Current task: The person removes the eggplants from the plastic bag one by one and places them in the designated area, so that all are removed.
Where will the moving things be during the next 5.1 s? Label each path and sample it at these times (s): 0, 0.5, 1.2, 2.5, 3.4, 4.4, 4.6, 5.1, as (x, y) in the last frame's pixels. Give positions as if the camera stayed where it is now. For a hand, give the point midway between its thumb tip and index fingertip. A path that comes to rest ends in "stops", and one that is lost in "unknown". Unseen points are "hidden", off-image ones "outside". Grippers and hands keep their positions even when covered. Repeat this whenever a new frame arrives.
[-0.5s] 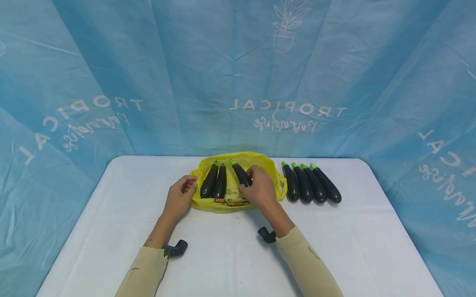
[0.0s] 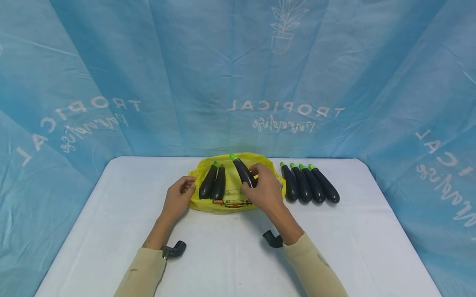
dark purple eggplant with green stem: (245, 174) (254, 173) (263, 175) (290, 177) (311, 172) (332, 172) (333, 173) (338, 176)
right hand: (242, 176) (251, 176) (260, 178) (288, 180) (310, 175) (332, 173) (334, 173) (338, 175)

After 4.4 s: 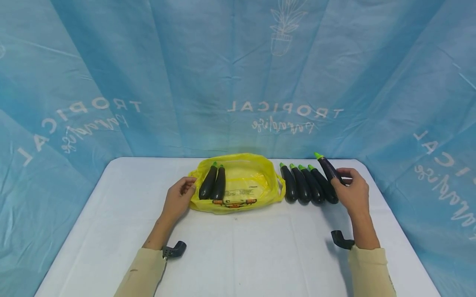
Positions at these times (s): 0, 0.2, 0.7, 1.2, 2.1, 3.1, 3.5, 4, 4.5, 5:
dark purple eggplant with green stem: (331, 172) (332, 173) (337, 176) (336, 179) (334, 181) stops
right hand: (331, 173) (333, 174) (337, 176) (337, 179) (334, 181) (333, 176) (328, 173) (317, 172) (302, 172) (281, 174)

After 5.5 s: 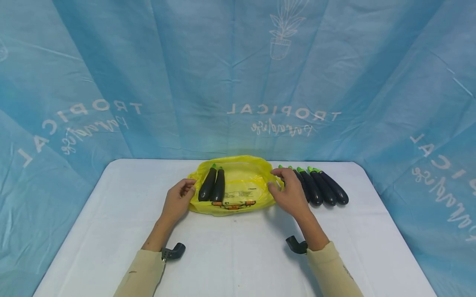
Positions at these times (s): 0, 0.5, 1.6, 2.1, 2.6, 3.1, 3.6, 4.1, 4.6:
right hand: (265, 178) (257, 177) (228, 183) (220, 184) (215, 183) (214, 183) (219, 186) (221, 184) (223, 183)

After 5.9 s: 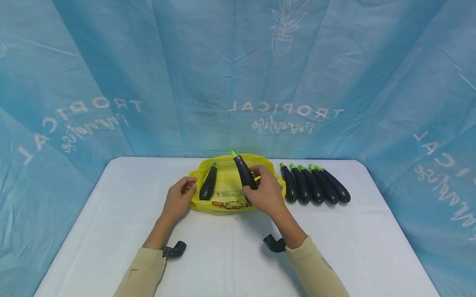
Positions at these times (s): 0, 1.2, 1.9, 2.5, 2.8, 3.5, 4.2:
dark purple eggplant with green stem: (246, 174) (267, 176) (287, 175) (307, 170) (312, 169) (327, 167) (338, 169)
right hand: (242, 178) (263, 179) (284, 177) (304, 173) (310, 171) (325, 170) (337, 171)

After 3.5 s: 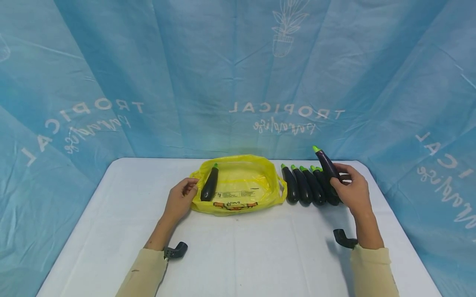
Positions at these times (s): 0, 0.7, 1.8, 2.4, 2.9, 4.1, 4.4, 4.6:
dark purple eggplant with green stem: (329, 168) (338, 170) (349, 176) (348, 178) (347, 181) (349, 185) stops
right hand: (327, 171) (339, 172) (349, 177) (349, 181) (349, 184) (347, 177) (342, 174) (337, 173)

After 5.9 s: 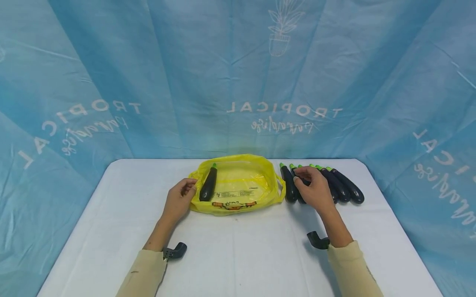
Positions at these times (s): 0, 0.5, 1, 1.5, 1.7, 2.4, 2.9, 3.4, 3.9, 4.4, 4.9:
right hand: (290, 174) (280, 174) (270, 176) (263, 176) (259, 175) (244, 177) (234, 180) (226, 181) (218, 180) (211, 180) (206, 179)

